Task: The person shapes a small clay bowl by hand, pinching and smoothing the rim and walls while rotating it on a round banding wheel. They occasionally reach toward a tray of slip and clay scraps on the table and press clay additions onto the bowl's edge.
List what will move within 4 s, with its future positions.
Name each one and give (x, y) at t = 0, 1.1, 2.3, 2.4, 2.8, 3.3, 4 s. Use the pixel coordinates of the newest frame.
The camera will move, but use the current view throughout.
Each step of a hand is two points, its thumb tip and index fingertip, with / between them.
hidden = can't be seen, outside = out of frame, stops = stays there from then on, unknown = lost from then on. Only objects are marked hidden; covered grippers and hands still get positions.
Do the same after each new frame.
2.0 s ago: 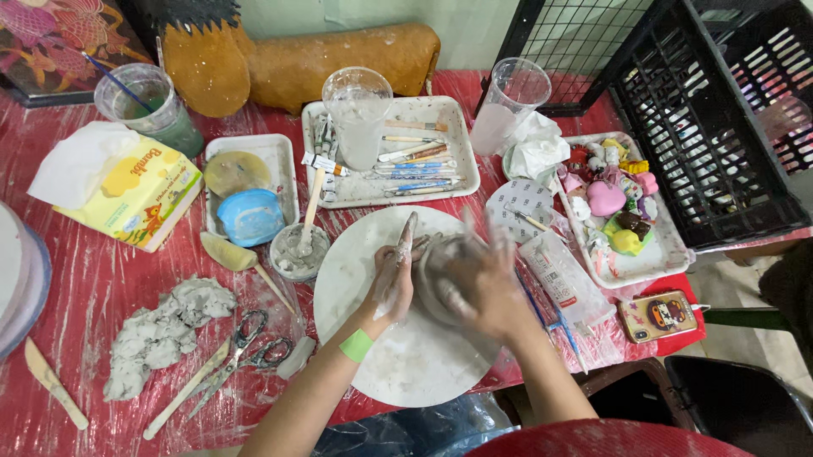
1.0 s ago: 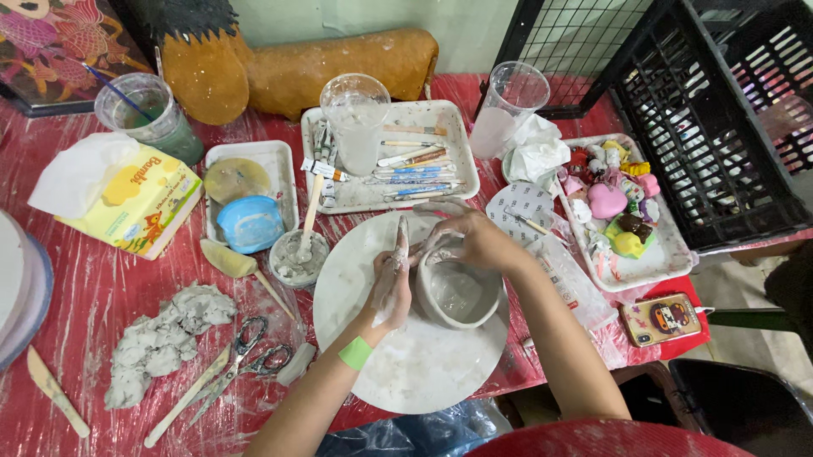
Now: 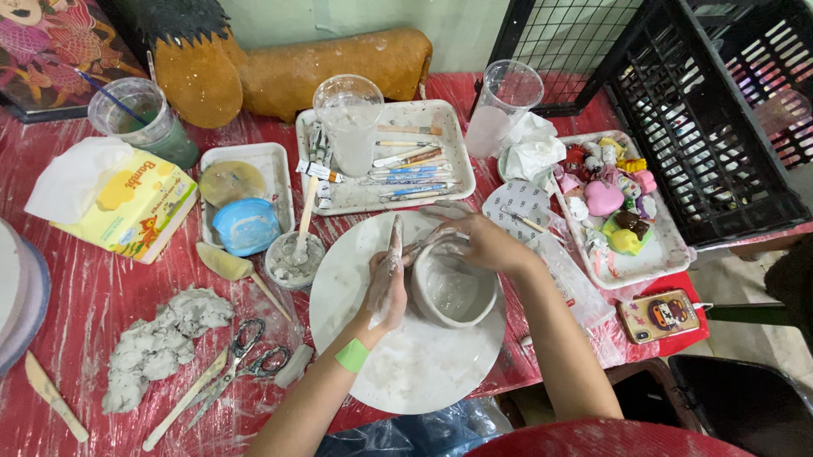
small grey clay bowl: (453, 284) (454, 282) (457, 281) (456, 279) (450, 264) (433, 256) (432, 257)
left hand: (399, 265)/(395, 232) (414, 282)/(422, 222) (390, 281)/(395, 233) (391, 279)/(398, 235) (398, 288)/(394, 249) (398, 226)/(399, 193) (360, 263)/(364, 210)
right hand: (443, 255)/(427, 239) (526, 249)/(480, 219) (475, 263)/(474, 205) (481, 267)/(480, 204) (469, 282)/(464, 256) (430, 275)/(422, 254) (442, 240)/(430, 178)

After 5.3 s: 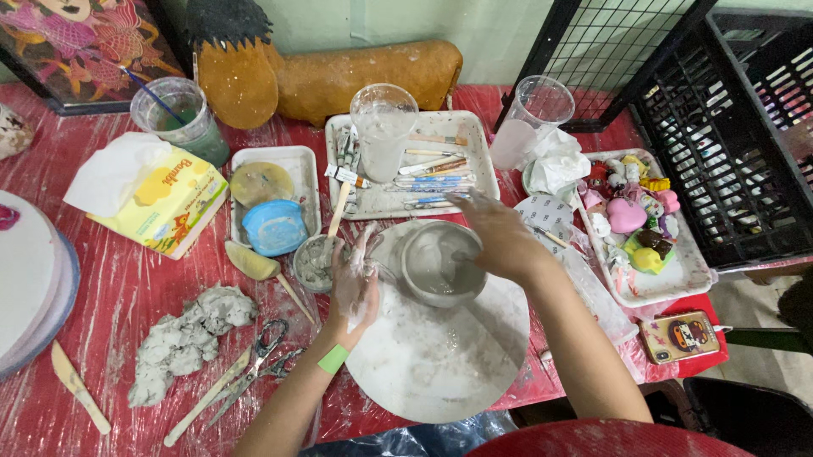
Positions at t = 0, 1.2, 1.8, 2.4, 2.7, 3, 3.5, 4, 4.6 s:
small grey clay bowl: (443, 263) (413, 256) (409, 236) (401, 256) (407, 258) (415, 269) (422, 292) (415, 289) (395, 280)
round clay-smeared white banding wheel: (432, 321) (439, 303) (441, 276) (431, 281) (434, 279) (434, 274) (427, 287) stops
left hand: (377, 266)/(367, 228) (376, 321)/(338, 277) (401, 357)/(353, 305) (403, 366)/(357, 312) (399, 354)/(345, 309) (408, 353)/(359, 309) (414, 360)/(392, 320) (405, 347)/(403, 327) (381, 334)/(381, 293)
right hand: (468, 258)/(453, 194) (424, 315)/(426, 270) (397, 279)/(396, 229) (393, 307)/(397, 248) (397, 301)/(392, 253) (423, 316)/(412, 278) (459, 340)/(454, 297) (446, 336)/(429, 309) (415, 339)/(406, 307)

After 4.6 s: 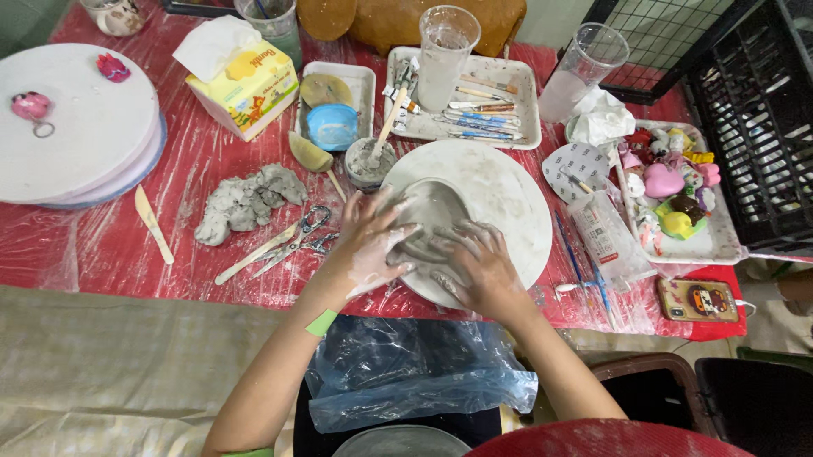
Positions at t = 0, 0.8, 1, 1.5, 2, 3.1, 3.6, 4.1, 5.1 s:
small grey clay bowl: (431, 223) (433, 222) (432, 228) (430, 227) (433, 230) (468, 173) stops
left hand: (409, 273)/(415, 234) (402, 268)/(406, 195) (410, 282)/(392, 192) (413, 296)/(365, 226) (425, 289)/(373, 204) (405, 267)/(380, 209) (250, 235)/(226, 210) (263, 240)/(236, 217) (338, 229)/(329, 203)
right hand: (441, 280)/(438, 245) (428, 277)/(429, 252) (467, 262)/(467, 232) (496, 221)/(491, 185) (426, 236)/(417, 152) (509, 199)/(518, 175) (303, 187)/(294, 181) (311, 186)/(300, 181) (408, 237)/(396, 227)

